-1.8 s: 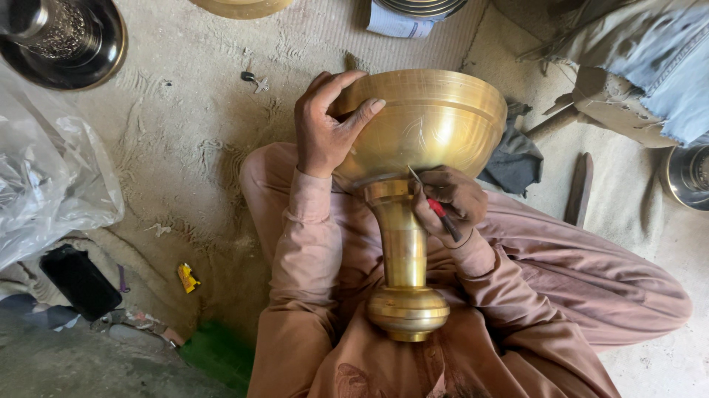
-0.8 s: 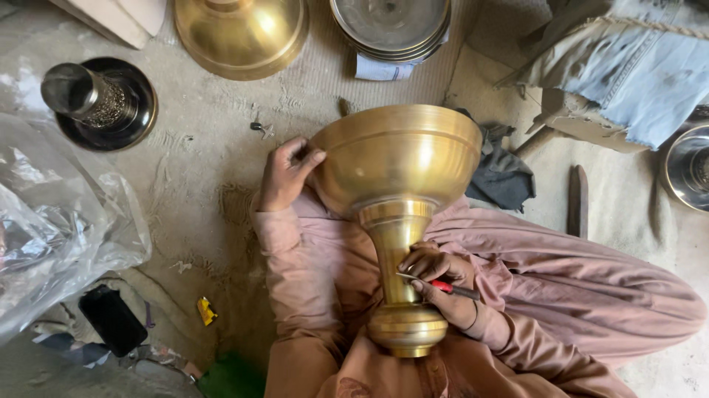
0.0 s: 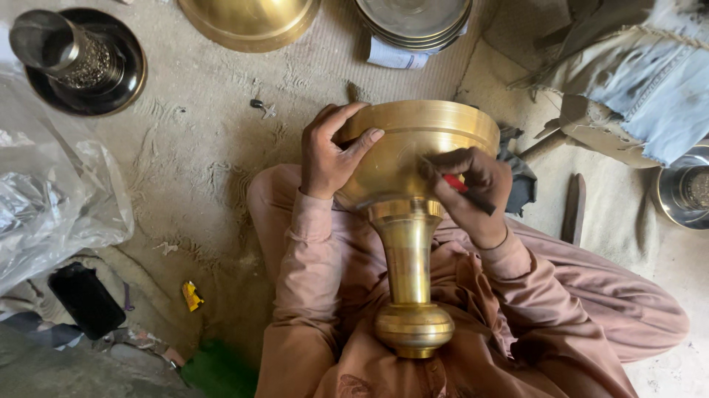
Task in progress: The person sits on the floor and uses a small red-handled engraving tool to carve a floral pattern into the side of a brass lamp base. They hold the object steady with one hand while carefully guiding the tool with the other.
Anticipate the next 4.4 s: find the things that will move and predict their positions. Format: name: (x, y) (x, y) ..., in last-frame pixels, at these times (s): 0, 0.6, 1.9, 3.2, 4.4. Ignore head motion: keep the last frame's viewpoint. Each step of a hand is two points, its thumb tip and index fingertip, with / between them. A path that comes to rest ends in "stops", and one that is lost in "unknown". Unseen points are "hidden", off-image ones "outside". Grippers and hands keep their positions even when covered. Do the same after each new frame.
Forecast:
red-handled engraving tool: (455, 184) (463, 175) (423, 220) (462, 158) (474, 194)
right hand: (431, 169)/(440, 169) (433, 164)/(443, 171) (404, 206)/(413, 206) (436, 156)/(445, 150) (465, 192)/(465, 167)

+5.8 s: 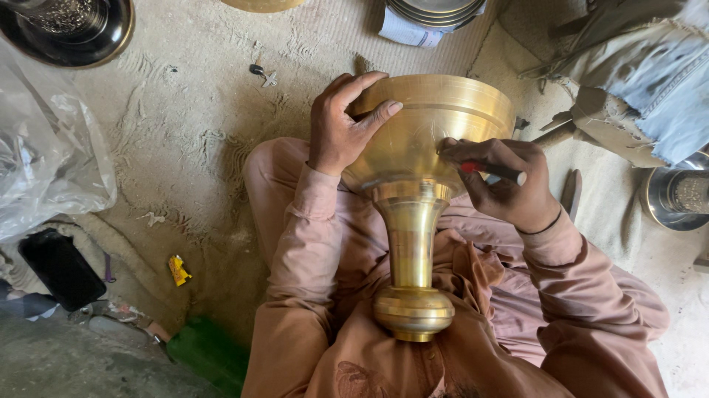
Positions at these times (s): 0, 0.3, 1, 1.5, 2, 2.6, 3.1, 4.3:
red-handled engraving tool: (474, 167) (477, 174) (488, 196) (465, 180) (464, 184) (450, 196) (438, 203) (450, 201)
right hand: (461, 165)/(462, 159) (462, 168)/(462, 162) (463, 178)/(470, 176) (441, 157)/(452, 162) (437, 162)/(447, 169) (428, 184)/(440, 186) (414, 186)/(431, 191) (431, 183)/(445, 191)

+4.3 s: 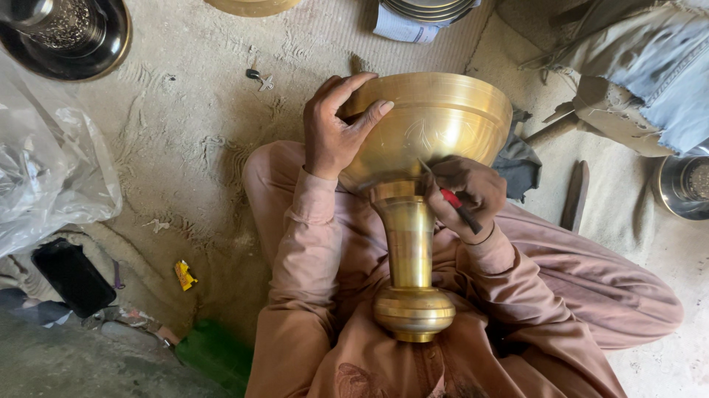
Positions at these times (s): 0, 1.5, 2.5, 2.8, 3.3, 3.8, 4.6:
red-handled engraving tool: (451, 198) (469, 183) (474, 185) (479, 188) (468, 185) (471, 181) (474, 194)
right hand: (431, 181)/(445, 188) (451, 169)/(455, 166) (460, 174)/(459, 168) (463, 177)/(462, 171) (451, 171)/(454, 166) (452, 169)/(459, 166) (459, 180)/(462, 178)

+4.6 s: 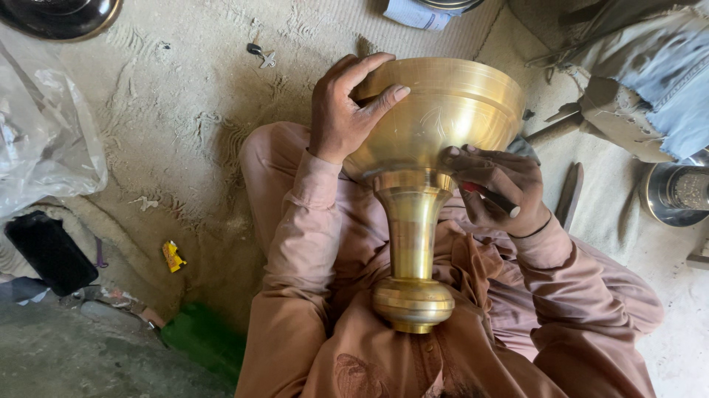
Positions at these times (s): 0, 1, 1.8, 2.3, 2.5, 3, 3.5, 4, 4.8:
brass lamp base: (418, 161) (413, 163) (410, 162) (406, 159) (403, 158) (407, 153) (404, 150) (412, 155) (409, 156)
red-handled engraving tool: (475, 189) (453, 199) (440, 205) (445, 250) (437, 278) (445, 249) (466, 165) (481, 136) (452, 172)
left hand: (406, 90)/(388, 57) (398, 92)/(381, 61) (397, 92)/(380, 60) (343, 102)/(330, 68) (316, 111)/(309, 101) (392, 66)/(370, 59) (387, 69)/(364, 51) (404, 78)/(375, 60) (402, 81)/(374, 61)
right hand: (461, 175)/(464, 173) (433, 173)/(444, 181) (421, 181)/(437, 188) (426, 244)/(431, 237) (412, 276)/(427, 276) (427, 246)/(433, 248) (446, 150)/(455, 151) (459, 115)/(468, 125) (430, 153)/(439, 157)

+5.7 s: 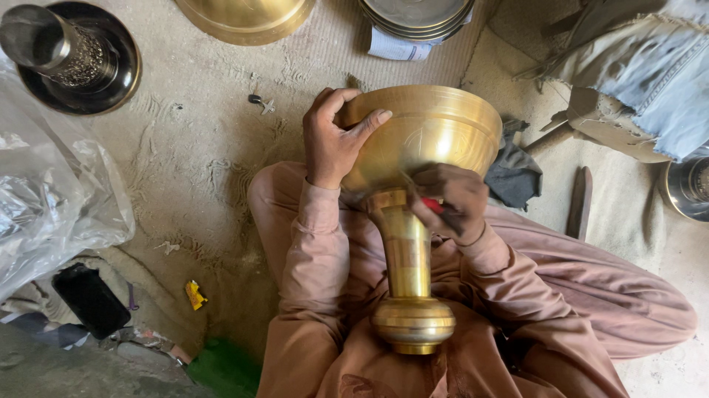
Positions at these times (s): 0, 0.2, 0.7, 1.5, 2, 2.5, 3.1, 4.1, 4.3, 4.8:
red-handled engraving tool: (433, 206) (478, 162) (469, 152) (471, 162) (475, 175) (478, 181) (469, 163) (476, 183) (480, 190) (455, 202)
right hand: (413, 189)/(420, 193) (461, 152)/(471, 144) (445, 150)/(456, 141) (452, 164)/(459, 151) (454, 175)/(457, 164) (463, 183)/(462, 166) (446, 162)/(459, 153) (457, 184)/(461, 171) (462, 188)/(467, 180) (432, 181)/(443, 184)

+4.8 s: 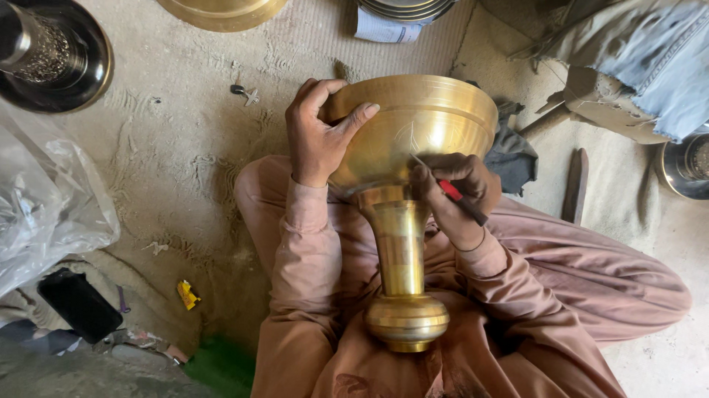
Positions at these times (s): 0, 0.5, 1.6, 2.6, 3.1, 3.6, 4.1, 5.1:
red-handled engraving tool: (450, 190) (452, 182) (432, 202) (439, 205) (449, 201) (461, 187) stops
left hand: (375, 106)/(344, 89) (377, 106)/(347, 89) (377, 105)/(346, 87) (377, 104)/(346, 87) (379, 102)/(350, 85) (389, 102)/(356, 86) stops
right hand: (426, 170)/(437, 172) (427, 159)/(438, 165) (407, 185)/(420, 189) (416, 186)/(431, 193) (426, 187)/(432, 189) (445, 173)/(448, 169) (445, 168)/(453, 166) (440, 175)/(450, 171)

